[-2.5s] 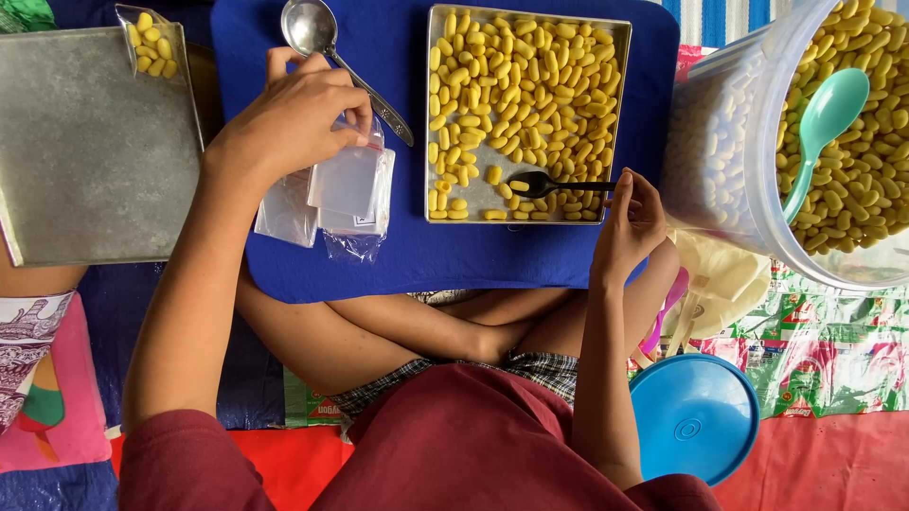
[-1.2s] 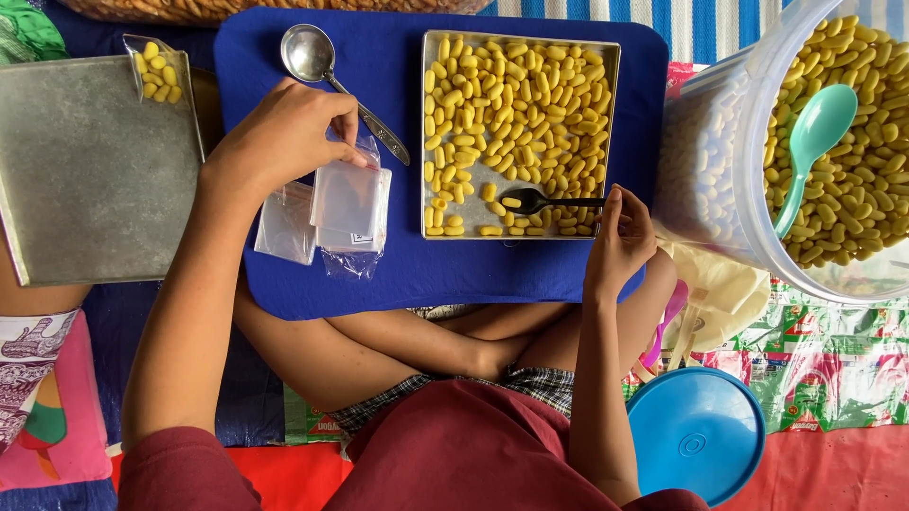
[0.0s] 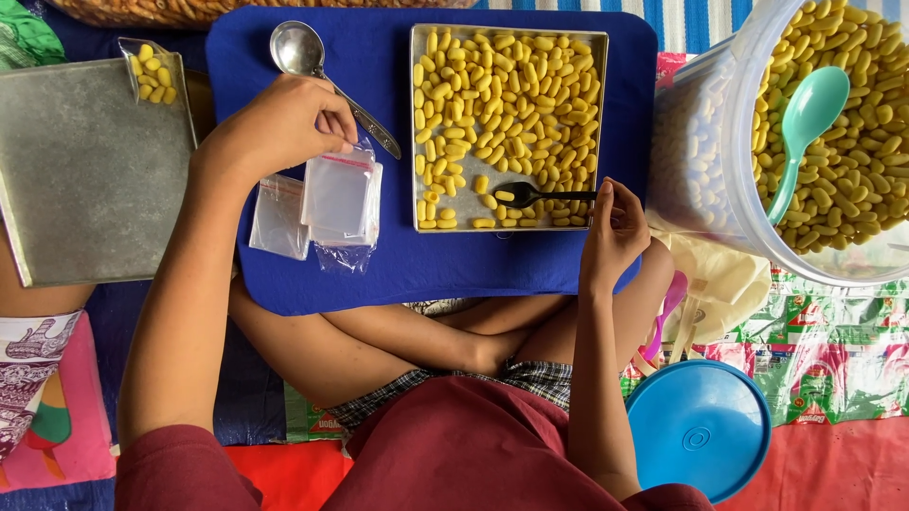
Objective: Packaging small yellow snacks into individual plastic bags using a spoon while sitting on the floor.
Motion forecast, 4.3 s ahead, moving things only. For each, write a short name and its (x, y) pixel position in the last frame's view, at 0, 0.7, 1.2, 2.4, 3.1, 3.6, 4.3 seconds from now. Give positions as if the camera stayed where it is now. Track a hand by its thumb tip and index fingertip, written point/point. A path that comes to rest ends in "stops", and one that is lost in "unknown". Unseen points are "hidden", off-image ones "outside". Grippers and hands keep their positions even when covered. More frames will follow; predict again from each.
black plastic spoon: (543, 196) (541, 195) (543, 195) (538, 179) (525, 176) (514, 169) (515, 165)
small clear plastic bag: hidden (331, 147) (337, 105) (412, 270) (414, 260) (409, 256) (428, 246)
left hand: (343, 145)/(349, 140) (342, 128)/(336, 134) (342, 102)/(350, 63) (381, 260)/(379, 257) (392, 250)/(383, 244) (413, 249)/(377, 224) (424, 244)/(410, 218)
right hand: (606, 187)/(604, 182) (607, 188)/(605, 182) (608, 187)/(605, 181) (605, 158)/(604, 155) (593, 152)/(587, 148) (575, 130)/(571, 128) (573, 129)/(569, 124)

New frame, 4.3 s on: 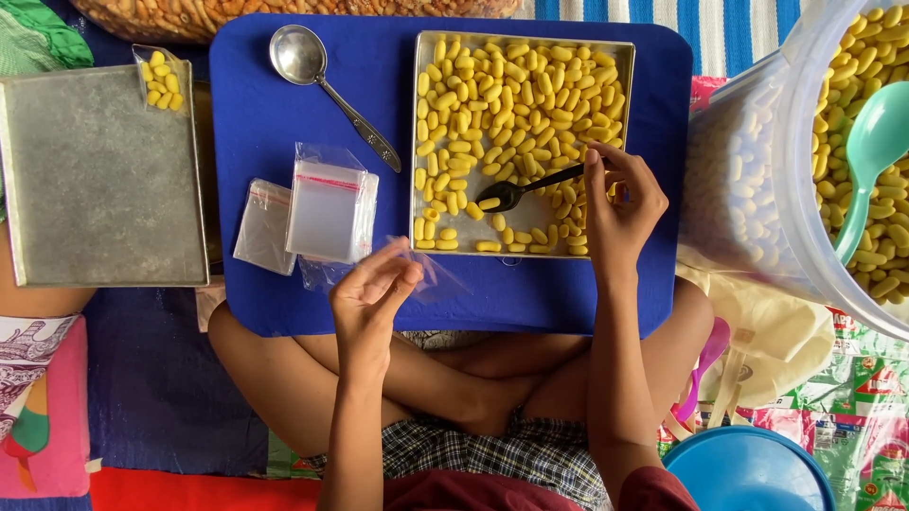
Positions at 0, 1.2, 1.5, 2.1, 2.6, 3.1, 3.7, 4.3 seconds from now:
black plastic spoon: (525, 187) (528, 188) (528, 189) (530, 189) (528, 190) (505, 186) (482, 191) (549, 185)
small clear plastic bag: (423, 274) (409, 273) (425, 276) (412, 270) (404, 259) (409, 262) (414, 259) (440, 248)
left hand: (418, 271)/(405, 242) (401, 294)/(393, 281) (423, 277)/(400, 270) (419, 264)/(395, 246) (433, 268)/(410, 246) (440, 270)/(414, 246) (444, 267)/(419, 244) (474, 258)/(452, 233)
right hand: (594, 149)/(589, 143) (599, 148)/(593, 143) (598, 149)/(594, 144) (598, 150)/(592, 145) (594, 151)/(591, 146) (567, 155)/(568, 148) (534, 156)/(532, 155) (628, 149)/(629, 149)

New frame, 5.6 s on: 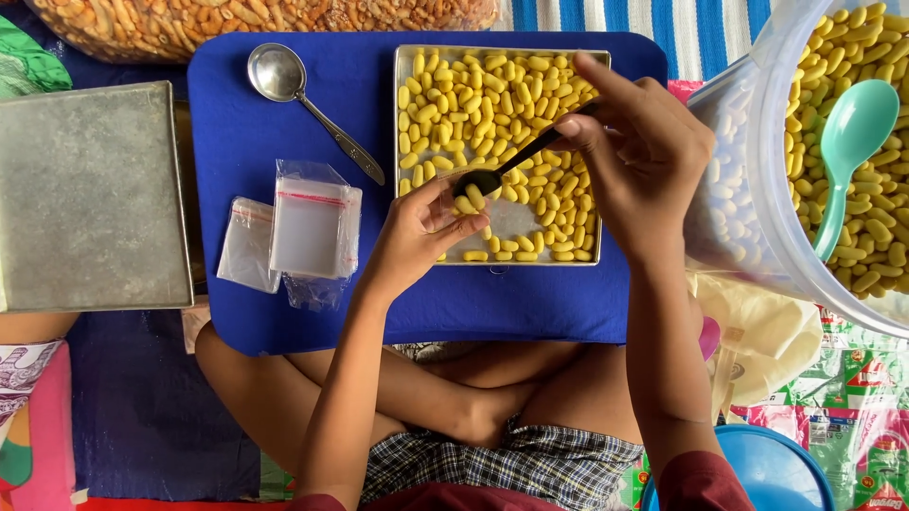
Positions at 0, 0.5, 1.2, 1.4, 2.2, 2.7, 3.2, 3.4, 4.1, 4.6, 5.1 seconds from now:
black plastic spoon: (517, 159) (553, 147) (588, 149) (594, 144) (490, 168) (494, 161) (560, 141) (554, 142) (546, 158) (548, 161) (557, 158)
small clear plastic bag: (463, 207) (457, 199) (440, 189) (438, 189) (413, 188) (400, 175) (447, 184) (463, 191) (479, 190) (473, 183) (473, 185)
left hand: (486, 227)/(482, 181) (485, 217)/(477, 179) (460, 209)/(446, 170) (459, 212)/(443, 172) (440, 206)/(422, 166) (426, 197)/(407, 157) (472, 200)/(461, 163) (485, 211)/(477, 174) (496, 212)/(490, 177) (495, 207)/(488, 173) (495, 204)/(487, 163)
right hand: (556, 112)/(583, 58) (678, 96)/(657, 105) (676, 100)/(665, 97) (672, 101)/(663, 104) (539, 117)/(530, 139) (555, 110)/(544, 128) (660, 90)/(642, 106) (653, 91)/(635, 105) (633, 118)/(625, 98) (651, 148)/(646, 126) (654, 161)/(654, 131)

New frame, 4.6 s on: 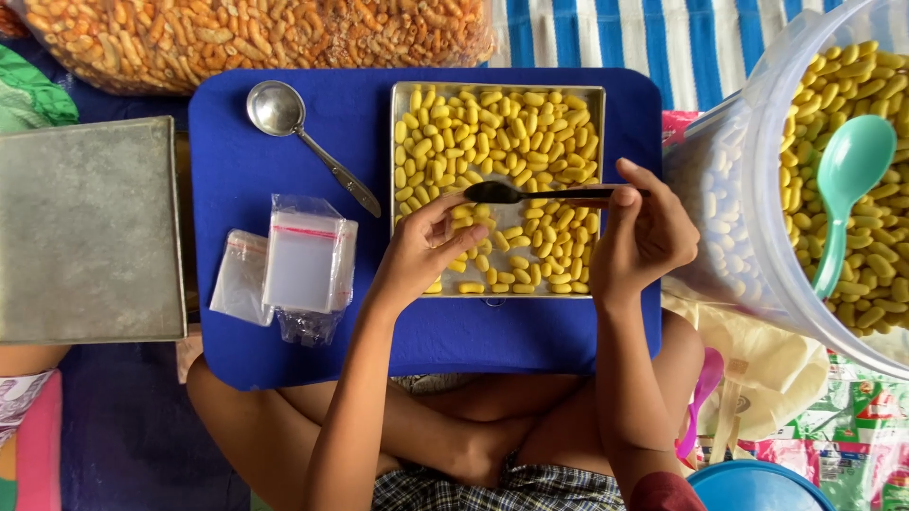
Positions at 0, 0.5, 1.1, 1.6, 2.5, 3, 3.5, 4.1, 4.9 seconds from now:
black plastic spoon: (537, 194) (545, 192) (543, 202) (541, 211) (542, 193) (494, 221) (542, 190) (549, 191) (584, 190)
small clear plastic bag: (467, 214) (467, 216) (469, 215) (476, 218) (423, 202) (425, 208) (431, 209) (482, 241) (485, 228)
left hand: (488, 237)/(481, 204) (488, 234)/(480, 195) (486, 230)/(479, 197) (493, 236)/(488, 199) (432, 216)/(424, 178) (441, 221)/(430, 182) (455, 226)/(441, 185) (497, 265)/(494, 221) (492, 251)/(496, 218)
right hand: (631, 183)/(626, 163) (634, 195)/(634, 167) (625, 226)/(628, 186) (611, 233)/(612, 195) (598, 149)/(592, 147) (534, 168)/(530, 173) (614, 139)/(603, 146) (638, 140)/(624, 134) (708, 181)/(717, 148)

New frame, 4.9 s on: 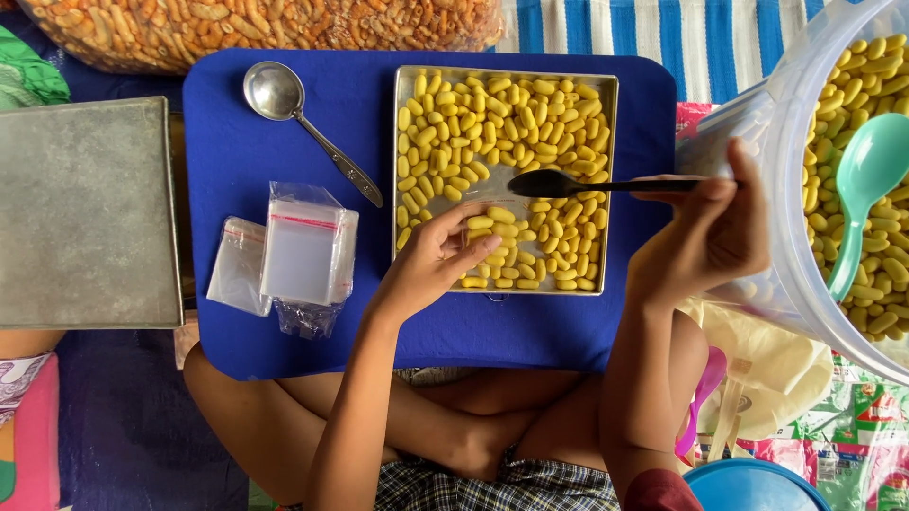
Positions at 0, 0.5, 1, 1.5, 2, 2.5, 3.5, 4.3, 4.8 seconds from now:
black plastic spoon: (594, 186) (619, 177) (617, 171) (615, 173) (590, 171) stops
small clear plastic bag: (490, 227) (211, 170) (120, 128) (117, 128) (127, 123) stops
stack of clear plastic bags with red strips: (304, 253) (304, 253) (304, 253) (304, 253) (304, 253) (304, 253) (292, 265) (292, 269) (291, 272)
left hand: (495, 247)/(500, 212) (219, 190)/(204, 136) (117, 135)/(111, 113) (114, 132)/(101, 107) (230, 173)/(230, 159) (290, 232)/(291, 221) (283, 220)/(290, 216) (306, 252)/(289, 218) (282, 237)/(292, 241)
right hand: (727, 181)/(737, 145) (742, 169)/(744, 139) (729, 161)/(728, 133) (723, 160)/(720, 136) (678, 146)/(678, 126) (674, 147)/(674, 126) stops

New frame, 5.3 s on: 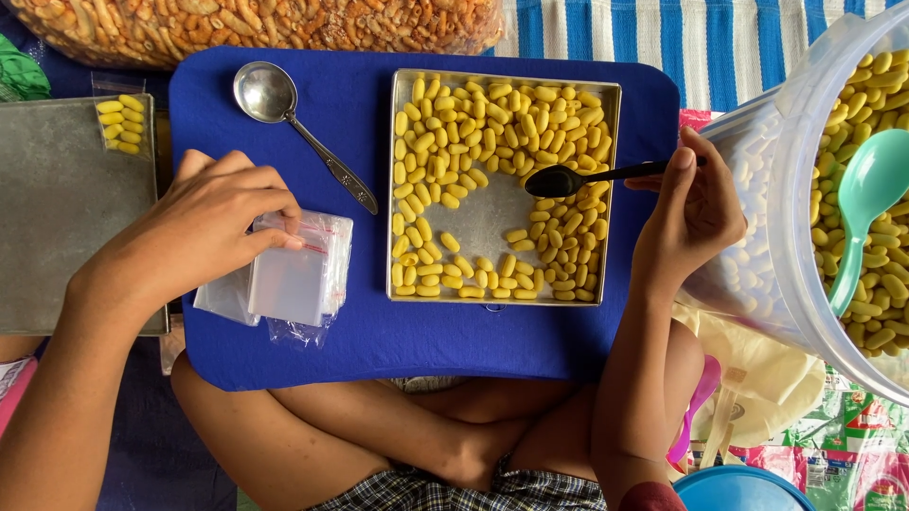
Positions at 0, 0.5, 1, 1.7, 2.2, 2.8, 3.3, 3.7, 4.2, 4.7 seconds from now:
stack of clear plastic bags with red strips: (291, 271) (291, 265) (298, 266) (305, 272) (306, 268) (306, 267) (308, 257) (309, 257) (301, 245) (334, 224)
left hand: (285, 239)/(289, 239) (290, 231)/(291, 232) (296, 245)/(281, 227) (278, 224)/(284, 218) (288, 218)/(299, 216) (285, 220)/(292, 209) (288, 214)/(296, 205) (284, 204)/(302, 199) (271, 202)/(264, 189) (277, 197)/(278, 192)
right hand: (685, 150)/(686, 128) (686, 149)/(686, 128) (682, 150)/(682, 130) (678, 153)/(678, 135) (677, 154)/(676, 135) (675, 155)/(675, 136) (668, 154)/(670, 136) stops

